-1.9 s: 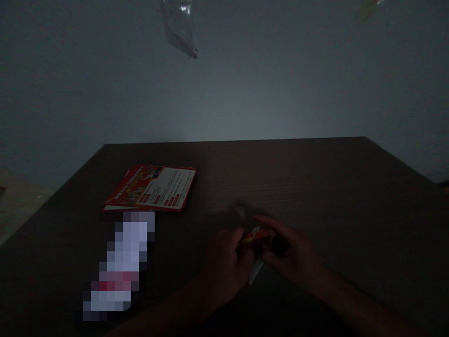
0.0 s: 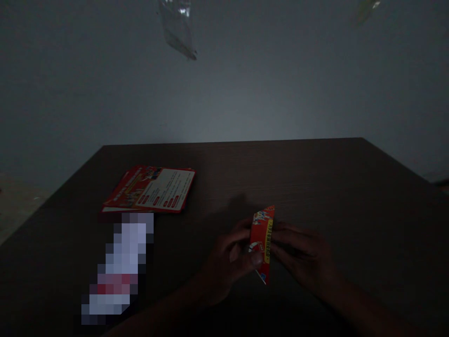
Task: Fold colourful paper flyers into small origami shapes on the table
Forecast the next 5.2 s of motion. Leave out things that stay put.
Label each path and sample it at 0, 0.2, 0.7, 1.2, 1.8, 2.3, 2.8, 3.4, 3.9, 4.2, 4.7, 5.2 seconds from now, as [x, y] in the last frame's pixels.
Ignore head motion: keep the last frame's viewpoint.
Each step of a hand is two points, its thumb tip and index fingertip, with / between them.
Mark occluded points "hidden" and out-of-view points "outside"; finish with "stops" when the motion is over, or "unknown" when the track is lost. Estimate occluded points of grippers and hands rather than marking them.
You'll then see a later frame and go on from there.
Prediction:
small red origami paper boat: [262, 242] [263, 243] [262, 244] [258, 232] [247, 214] [240, 186] [231, 177] stops
colourful paper flyer: [153, 188] [153, 188] [153, 188] [153, 188] [153, 188] [153, 188] [153, 188] [153, 188] [153, 188] [154, 191] [159, 190] [183, 211]
left hand: [265, 257]/[271, 238] [261, 255]/[264, 235] [263, 251]/[270, 242] [259, 246]/[246, 222] [242, 221]/[240, 211] [240, 239]/[241, 233] [235, 252]/[234, 247] [232, 261]/[227, 256] [235, 269]/[229, 263] [233, 269]/[229, 263] [235, 270]/[230, 261] [247, 285]/[242, 280]
right hand: [268, 245]/[260, 238] [268, 247]/[257, 240] [269, 250]/[259, 251] [263, 245]/[252, 238] [260, 252]/[256, 248] [245, 211]/[244, 212] [230, 196]/[231, 198] [203, 214]/[207, 215] [176, 219]/[177, 212] [176, 215]/[181, 214] [178, 214]/[178, 213] [211, 240]/[213, 234]

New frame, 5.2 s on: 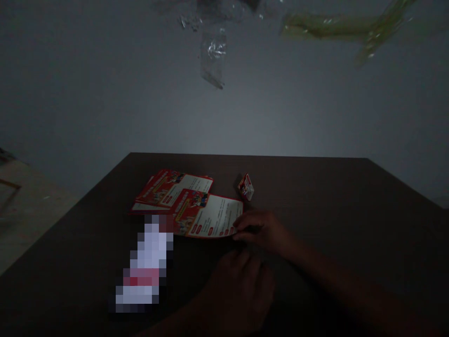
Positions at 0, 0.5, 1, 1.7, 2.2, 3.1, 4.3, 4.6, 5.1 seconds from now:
colourful paper flyer: [203, 214] [239, 235] [258, 248] [271, 247] stops
left hand: [270, 284]/[263, 280] [262, 278]/[264, 266] [278, 299]/[278, 280] [260, 261]/[264, 245] [259, 260]/[265, 241] [248, 248]/[259, 234] [248, 242]/[250, 239] stops
right hand: [235, 240]/[236, 235] [278, 276]/[280, 273] [301, 248]/[294, 250] [303, 232]/[295, 213] [281, 244]/[272, 221] [277, 246]/[267, 226] stops

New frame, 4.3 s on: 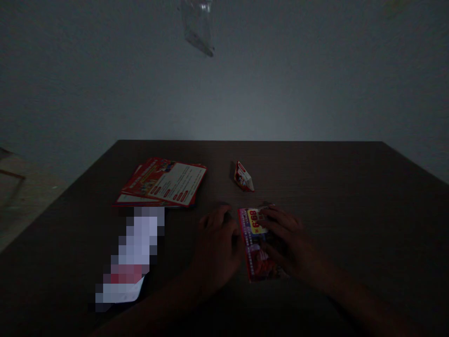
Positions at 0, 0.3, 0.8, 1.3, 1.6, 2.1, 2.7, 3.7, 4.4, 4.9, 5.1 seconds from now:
right hand: [267, 243]/[258, 223] [267, 243]/[257, 223] [265, 243]/[256, 222] [265, 243]/[256, 223] [265, 243]/[256, 222] [267, 242]/[257, 220] [266, 243]/[256, 221] [266, 243]/[256, 221] [266, 243]/[257, 222] [265, 246]/[254, 225] [263, 256]/[248, 244]

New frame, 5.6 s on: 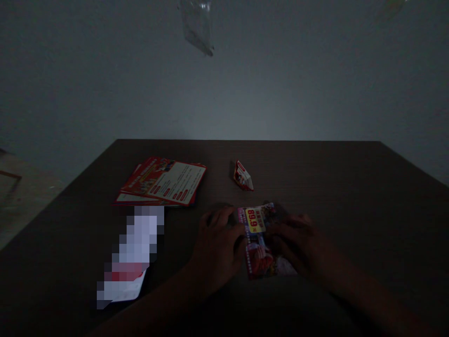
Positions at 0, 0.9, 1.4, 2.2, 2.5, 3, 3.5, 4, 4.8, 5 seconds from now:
left hand: [242, 239]/[246, 234] [241, 240]/[246, 234] [241, 240]/[245, 235] [240, 239]/[244, 235] [241, 239]/[245, 234] [240, 239]/[245, 234] [241, 239]/[245, 233] [241, 237]/[245, 233] [253, 256]/[262, 248] [252, 255]/[261, 247]
right hand: [277, 241]/[267, 237] [293, 232]/[286, 231] [287, 232]/[281, 234] [282, 234]/[283, 233] [285, 235]/[283, 233] [288, 245]/[282, 232] [292, 263]/[282, 232] [297, 270]/[283, 233] [291, 257]/[278, 235] [291, 256]/[276, 231]

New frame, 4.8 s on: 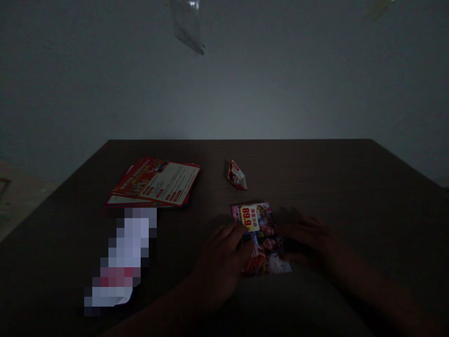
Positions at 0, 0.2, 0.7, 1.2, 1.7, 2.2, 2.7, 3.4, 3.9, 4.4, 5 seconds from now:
colourful paper flyer: [260, 238] [260, 238] [260, 238] [260, 239] [261, 241] [262, 241] [262, 240] [266, 236] [275, 237] [269, 245] [258, 238]
left hand: [248, 256]/[256, 247] [247, 255]/[256, 246] [247, 255]/[256, 247] [248, 256]/[255, 248] [248, 256]/[255, 249] [249, 255]/[257, 248] [248, 258]/[256, 249] [240, 233]/[243, 223] [238, 240]/[251, 237] [237, 244]/[252, 247] [249, 253]/[259, 240]
right hand: [286, 256]/[273, 234] [285, 255]/[271, 230] [285, 253]/[271, 222] [283, 253]/[268, 211] [284, 261]/[268, 203] [278, 235]/[272, 203] [277, 225]/[276, 203] [293, 225]/[296, 202] [309, 239]/[304, 234] [285, 258]/[273, 240] [286, 239]/[277, 222]

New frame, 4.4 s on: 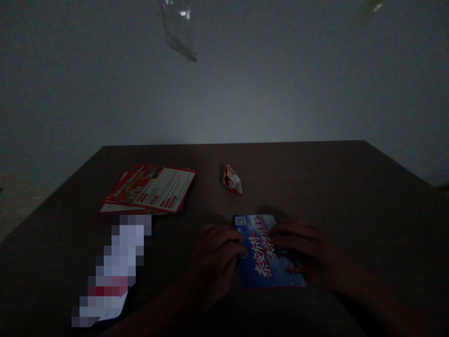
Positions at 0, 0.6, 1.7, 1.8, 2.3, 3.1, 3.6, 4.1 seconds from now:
colourful paper flyer: [265, 250] [254, 243] [253, 254] stops
left hand: [233, 250]/[248, 253] [245, 259]/[255, 246] [259, 274]/[271, 252] stops
right hand: [282, 263]/[269, 245] [282, 243]/[273, 226] [273, 253]/[262, 249] [273, 254]/[263, 249] [276, 276]/[262, 230] [280, 293]/[263, 229] [283, 288]/[264, 257] [281, 277]/[264, 257]

